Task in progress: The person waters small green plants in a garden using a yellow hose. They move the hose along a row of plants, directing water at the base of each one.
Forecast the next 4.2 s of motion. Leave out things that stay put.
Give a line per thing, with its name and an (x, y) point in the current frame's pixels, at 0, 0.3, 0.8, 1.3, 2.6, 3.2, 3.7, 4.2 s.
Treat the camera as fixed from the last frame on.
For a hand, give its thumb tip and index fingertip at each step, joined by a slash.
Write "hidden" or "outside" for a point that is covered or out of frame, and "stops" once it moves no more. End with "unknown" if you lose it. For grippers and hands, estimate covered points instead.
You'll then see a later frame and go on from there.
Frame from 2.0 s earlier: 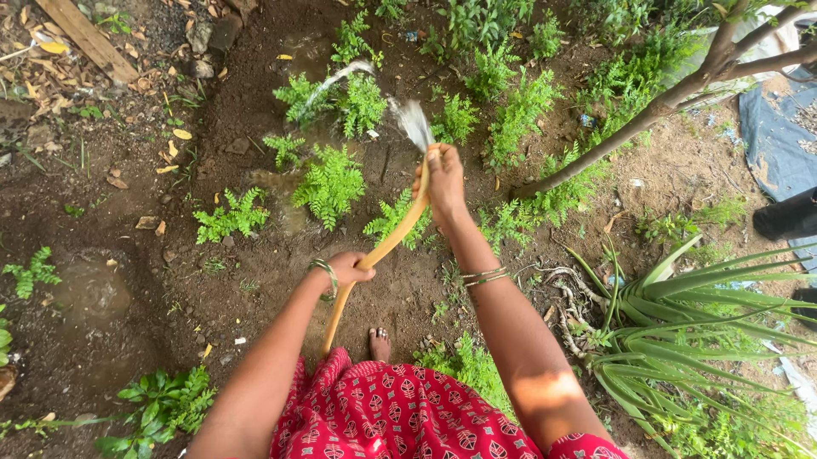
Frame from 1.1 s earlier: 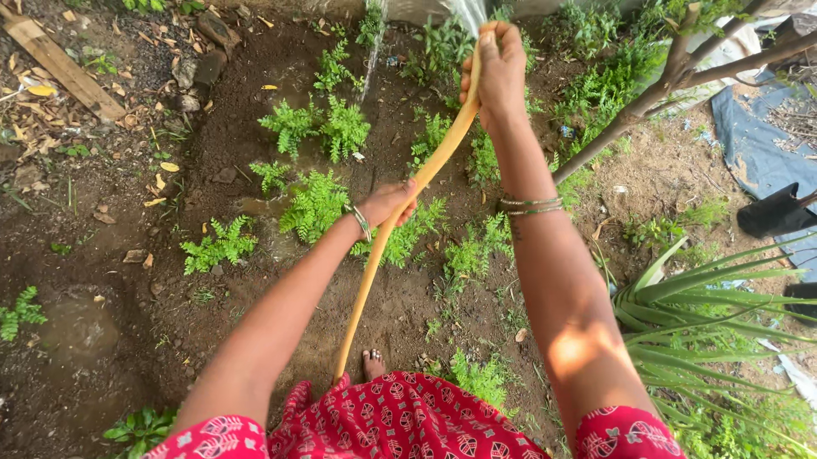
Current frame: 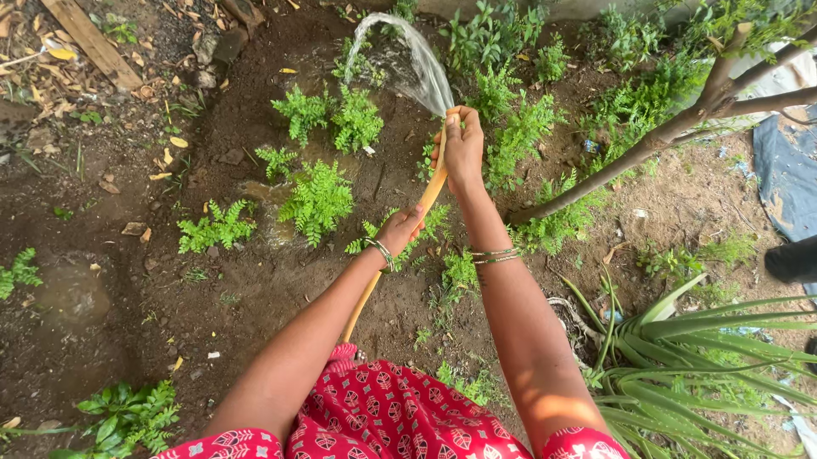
yellow garden hose: (428, 198) (428, 196) (430, 203) (428, 201) (429, 205) (431, 211) (433, 213) (433, 221)
left hand: (420, 206)/(420, 228) (420, 205)/(421, 228) (423, 211)/(425, 231) (421, 207)/(422, 229) (422, 212)/(424, 232) (424, 218)/(426, 235) (424, 222)/(426, 240) (426, 228)/(428, 243)
right hand: (451, 115)/(448, 114) (447, 115)/(445, 113) (455, 125)/(453, 123) (453, 125)/(450, 123) (457, 133)/(453, 132) (458, 141)/(458, 139) (459, 143)/(456, 142) (458, 149)/(457, 148)

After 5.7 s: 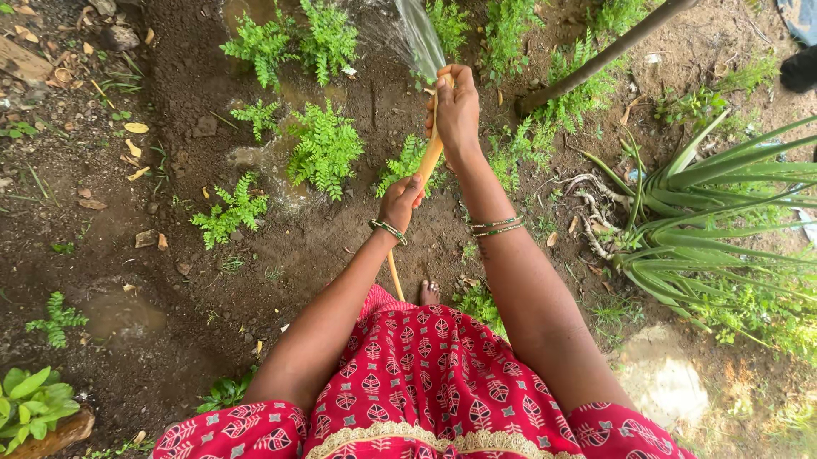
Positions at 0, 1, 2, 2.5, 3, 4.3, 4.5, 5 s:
yellow garden hose: (425, 170) (441, 184) (444, 181) (429, 160) (423, 127) (434, 145) (438, 155) (453, 170)
left hand: (416, 175)/(421, 196) (435, 196)/(437, 218) (438, 191)/(440, 211) (423, 164)/(425, 190) (416, 133)/(422, 161) (427, 149)/(432, 180) (432, 157)/(435, 187) (446, 178)/(447, 206)
right hand: (441, 78)/(440, 75) (437, 102)/(436, 102) (449, 93)/(446, 92) (441, 58)/(433, 57) (442, 12)/(436, 10) (450, 40)/(445, 41) (455, 50)/(451, 51) (470, 81)/(468, 82)

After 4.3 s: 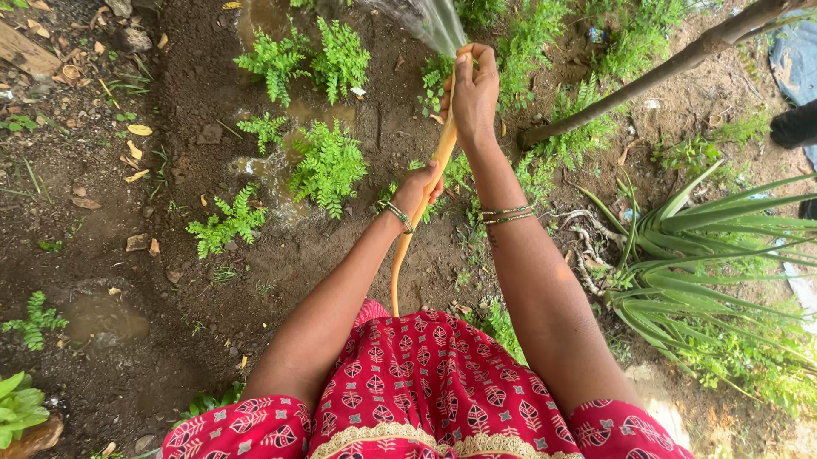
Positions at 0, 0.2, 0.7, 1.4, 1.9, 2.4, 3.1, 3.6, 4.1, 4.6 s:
yellow garden hose: (442, 156) (445, 165) (458, 181) (468, 185) (471, 194) (479, 192) (479, 195) (479, 192) (479, 179) (490, 126)
left hand: (434, 159)/(437, 189) (438, 167)/(439, 197) (450, 188)/(449, 215) (458, 191)/(455, 212) (464, 195)/(458, 216) (471, 198)/(463, 221) (472, 218)/(469, 218) (464, 220)/(461, 216) (465, 204)/(463, 202) (472, 155)/(473, 149)
right hand: (465, 54)/(459, 55) (469, 65)/(465, 65) (481, 95)/(478, 95) (509, 117)/(507, 116) (516, 124)/(512, 125) (520, 127)/(516, 127) (526, 117)/(522, 119) (530, 121)/(527, 119) (539, 106)/(535, 102) (574, 34)/(570, 31)

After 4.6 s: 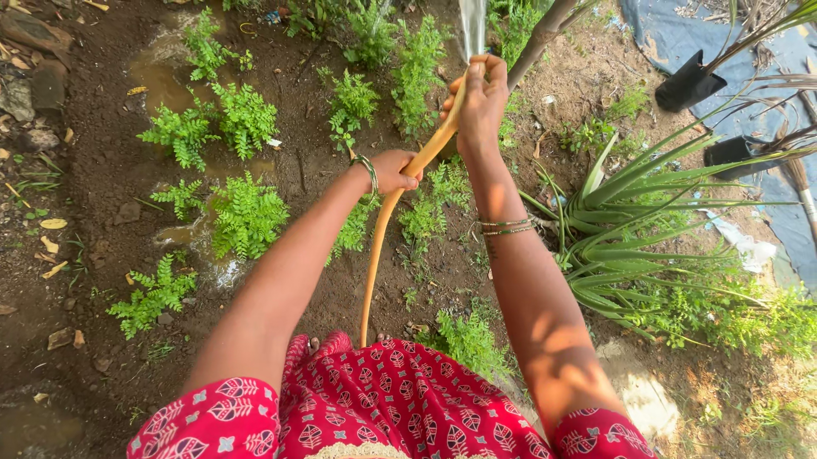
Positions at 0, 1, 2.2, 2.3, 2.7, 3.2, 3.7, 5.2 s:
yellow garden hose: (424, 157) (411, 139) (388, 136) (392, 140) (399, 153) (402, 162) (401, 166) (406, 172)
left hand: (416, 185)/(417, 179) (415, 168)/(412, 162) (375, 146)/(369, 170) (381, 150)/(377, 172) (389, 158)/(384, 183) (394, 170)/(387, 191) (393, 173)/(391, 195) (399, 181)/(391, 202)
right hand: (475, 63)/(472, 60) (460, 25)/(455, 25) (477, 44)/(468, 42) (479, 45)/(470, 44) (480, 60)/(472, 56) (478, 63)/(472, 64) (465, 53)/(458, 56) (477, 67)/(471, 71)

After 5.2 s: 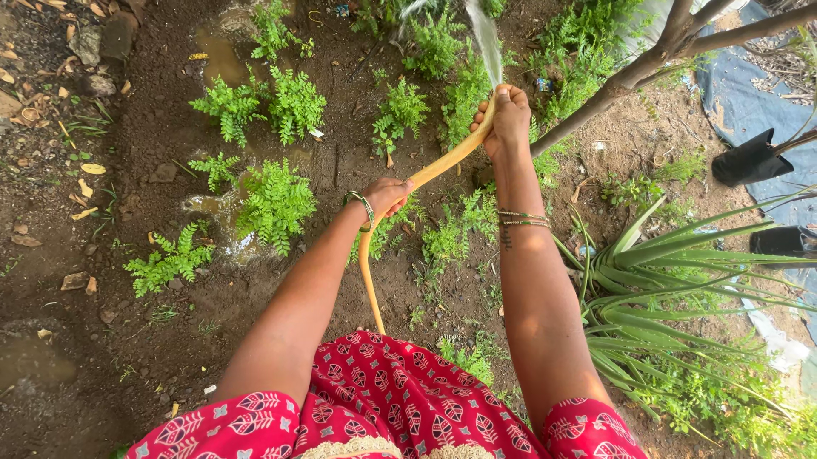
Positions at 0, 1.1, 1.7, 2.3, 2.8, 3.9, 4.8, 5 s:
yellow garden hose: (421, 177) (429, 191) (431, 203) (431, 215) (431, 226) (435, 238) stops
left hand: (412, 186)/(401, 205) (421, 198)/(404, 212) (423, 206)/(406, 220) (423, 217)/(406, 230) (424, 228)/(406, 242) (430, 241)/(410, 253) stops
right hand: (506, 86)/(499, 89) (514, 127)/(511, 124) (515, 153)/(509, 150) (514, 179)/(507, 174) (511, 192)/(503, 188) (513, 203)/(504, 199) (516, 208)/(510, 204) (515, 208)/(509, 204)

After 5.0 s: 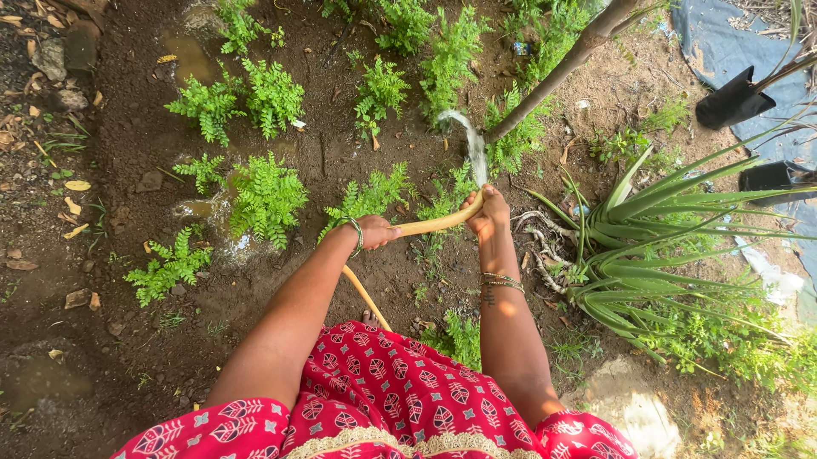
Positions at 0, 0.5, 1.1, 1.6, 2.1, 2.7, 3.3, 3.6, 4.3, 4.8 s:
yellow garden hose: (411, 228) (410, 223) (415, 219) (417, 217) (418, 214) (420, 216) (422, 216) (422, 216) (419, 216) (412, 216)
left hand: (401, 232)/(382, 246) (400, 228)/(383, 243) (406, 224)/(390, 239) (410, 222)/(393, 237) (410, 219)/(394, 236) (411, 221)/(394, 237) (412, 222)/(396, 238) (413, 222)/(397, 239) (410, 221)/(393, 239) (403, 224)/(388, 242)
right hand: (489, 189)/(483, 184) (492, 177)/(485, 175) (502, 162)/(494, 161) (508, 152)/(501, 153) (509, 147)/(503, 148) (509, 152)/(503, 153) (509, 153)/(504, 154) (510, 152)/(503, 153) (503, 145)/(497, 144) (489, 140)/(483, 139)

